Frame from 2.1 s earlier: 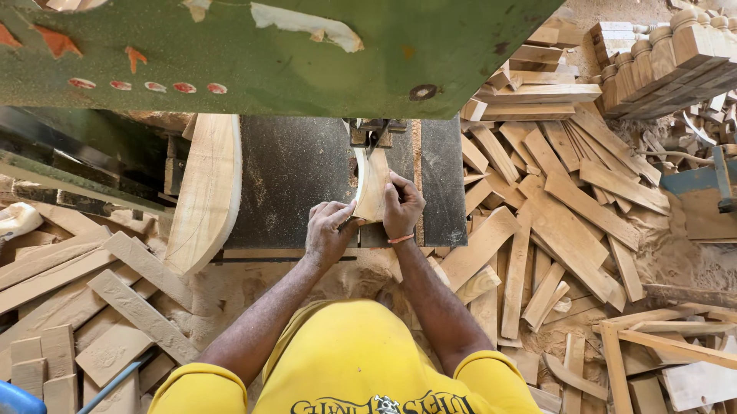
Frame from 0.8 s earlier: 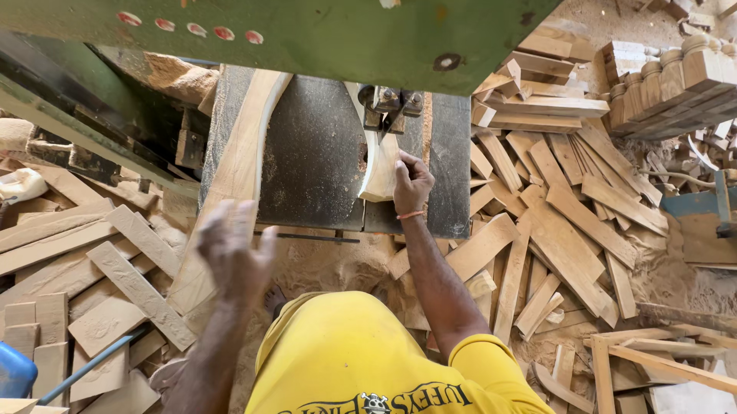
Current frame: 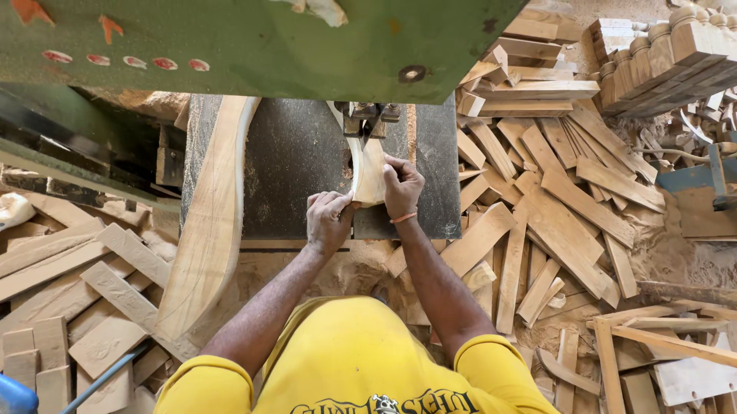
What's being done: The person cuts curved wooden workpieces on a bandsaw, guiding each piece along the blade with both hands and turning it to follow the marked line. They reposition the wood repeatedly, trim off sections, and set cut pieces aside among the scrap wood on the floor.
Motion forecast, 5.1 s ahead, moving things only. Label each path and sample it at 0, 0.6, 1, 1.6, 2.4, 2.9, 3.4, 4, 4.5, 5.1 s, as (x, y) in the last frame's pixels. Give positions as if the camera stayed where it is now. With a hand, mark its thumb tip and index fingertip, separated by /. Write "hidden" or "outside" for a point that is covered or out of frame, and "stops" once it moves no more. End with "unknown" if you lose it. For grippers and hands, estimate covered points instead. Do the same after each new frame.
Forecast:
curved wooden leg workpiece: (367, 163) (371, 167) (374, 166) (372, 159) (372, 166) (374, 163) (374, 160) (375, 158) (380, 160) (391, 173)
left hand: (357, 203)/(354, 193) (365, 203)/(358, 194) (368, 199)/(362, 191) (366, 190)/(359, 178) (364, 246)/(361, 233) (370, 241)/(368, 229) (373, 239)/(365, 226) (375, 233)/(366, 220) (369, 210)/(369, 210) (391, 273)/(390, 244)
right hand: (388, 165)/(387, 158) (390, 163)/(388, 155) (392, 158)/(389, 151) (389, 155)/(385, 151) (401, 221)/(399, 226) (402, 206)/(400, 209) (403, 202)/(403, 202) (404, 193)/(402, 193) (403, 174)/(402, 179) (425, 240)/(421, 241)

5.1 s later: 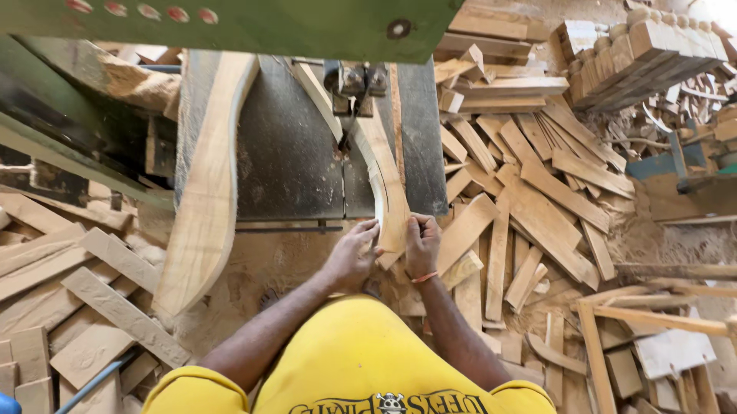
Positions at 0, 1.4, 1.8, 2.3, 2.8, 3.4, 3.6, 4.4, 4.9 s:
curved wooden leg workpiece: (378, 155) (401, 229) (391, 238) (394, 227) (398, 223) (397, 224) (397, 220) (393, 221) (390, 220)
left hand: (381, 250)/(380, 224) (318, 176)/(315, 166) (317, 160)/(313, 163) (318, 153)/(316, 161) (319, 153)/(317, 162) (318, 154)/(316, 162) (319, 152)/(317, 162) (318, 143)/(317, 152) (319, 136)/(316, 146)
right hand: (412, 219)/(409, 221) (462, 287)/(480, 271) (440, 310)/(464, 269) (449, 298)/(467, 257) (452, 291)/(471, 250) (454, 288)/(471, 246) (459, 286)/(472, 242) (444, 292)/(466, 254) (435, 292)/(459, 252)

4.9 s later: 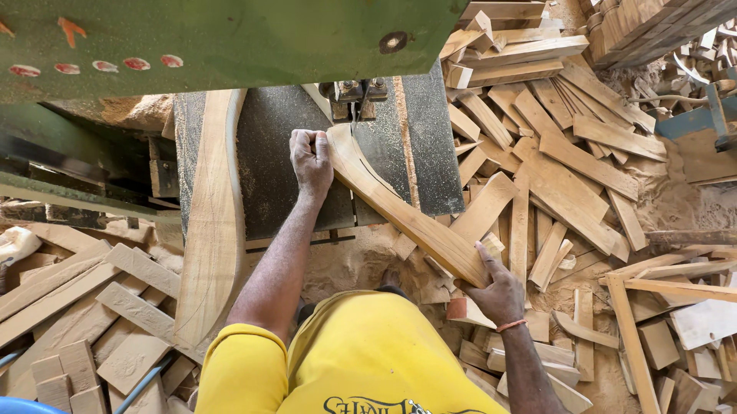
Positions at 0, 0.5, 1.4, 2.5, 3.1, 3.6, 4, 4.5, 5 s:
curved wooden leg workpiece: (403, 215) (400, 214) (391, 213) (382, 215) (380, 219) (376, 215) (373, 214) (376, 219) (375, 209)
left hand: (321, 133)/(320, 144) (318, 132)/(318, 143) (316, 123)/(316, 134) (320, 114)/(318, 124) (320, 113)/(320, 123) (325, 104)/(320, 116) (327, 100)/(321, 110) (326, 94)/(318, 105) (325, 87)/(316, 99)
right hand: (455, 285)/(478, 242) (450, 287)/(474, 245) (438, 289)/(467, 247) (419, 298)/(457, 259) (413, 307)/(451, 267) (401, 305)/(443, 269) (394, 304)/(437, 269) (389, 301)/(433, 265) (393, 291)/(435, 258)

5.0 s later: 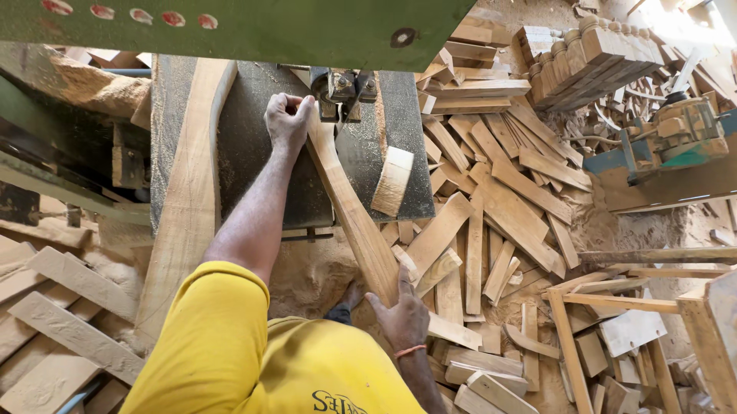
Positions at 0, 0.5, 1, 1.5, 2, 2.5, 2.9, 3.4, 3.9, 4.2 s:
curved wooden leg workpiece: (352, 214) (357, 212) (358, 212) (375, 219) (373, 218) (376, 242) (391, 229) stops
left hand: (310, 97)/(301, 107) (302, 106)/(295, 119) (298, 111)/(290, 122) (271, 149)/(266, 164) (267, 148)/(262, 163) (283, 162)/(280, 175) (318, 161)/(310, 158) stops
right hand: (368, 295)/(408, 263) (385, 291)/(420, 255) (389, 294)/(422, 258) (420, 210)/(420, 185) (435, 194)/(443, 172) (445, 328)/(446, 299) (457, 320)/(459, 288) (459, 315)/(462, 283) stops

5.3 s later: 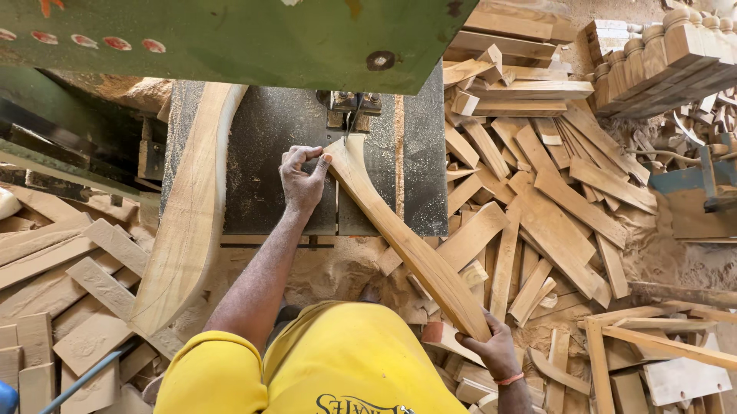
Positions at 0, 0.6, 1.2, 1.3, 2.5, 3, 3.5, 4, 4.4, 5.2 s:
curved wooden leg workpiece: (397, 233) (398, 235) (397, 231) (397, 230) (390, 236) (389, 234) (383, 233) stops
left hand: (329, 155)/(322, 152) (329, 150)/(322, 147) (331, 143)/(322, 141) (331, 142)/(322, 140) (333, 134)/(327, 132) (334, 130)/(327, 127) (332, 127)/(326, 123) (334, 123)/(328, 118) (331, 125)/(326, 119) (328, 111)/(325, 109)
right hand: (458, 336)/(467, 306) (451, 336)/(461, 307) (448, 333)/(456, 306) (447, 332)/(456, 304) (450, 323)/(438, 309) (441, 323)/(433, 310) (435, 321)/(428, 308) (428, 322)/(422, 310) (421, 324)/(415, 313) (410, 322)/(406, 310)

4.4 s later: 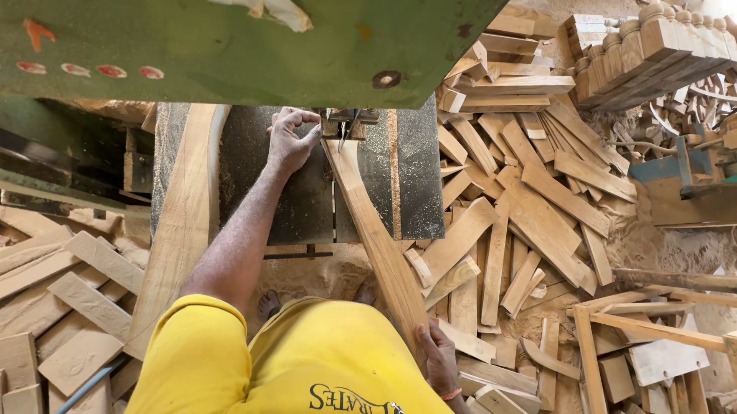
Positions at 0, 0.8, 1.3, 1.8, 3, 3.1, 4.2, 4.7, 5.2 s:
curved wooden leg workpiece: (374, 236) (374, 237) (371, 231) (368, 233) (363, 232) (363, 232) (359, 228) stops
left hand: (322, 130)/(317, 124) (319, 115)/(315, 113) (412, 292)/(406, 268) (415, 290)/(389, 273) (398, 278)/(375, 271) (397, 276)/(375, 271) (394, 265)/(374, 260) (393, 252)/(371, 250) (392, 249)/(370, 247)
right hand: (420, 325)/(412, 314) (408, 324)/(404, 312) (408, 322)/(399, 310) (401, 323)/(397, 312) (381, 321)/(379, 309) (380, 320)/(378, 308) (373, 311)/(372, 295) (372, 301)/(371, 288) (368, 297)/(366, 284)

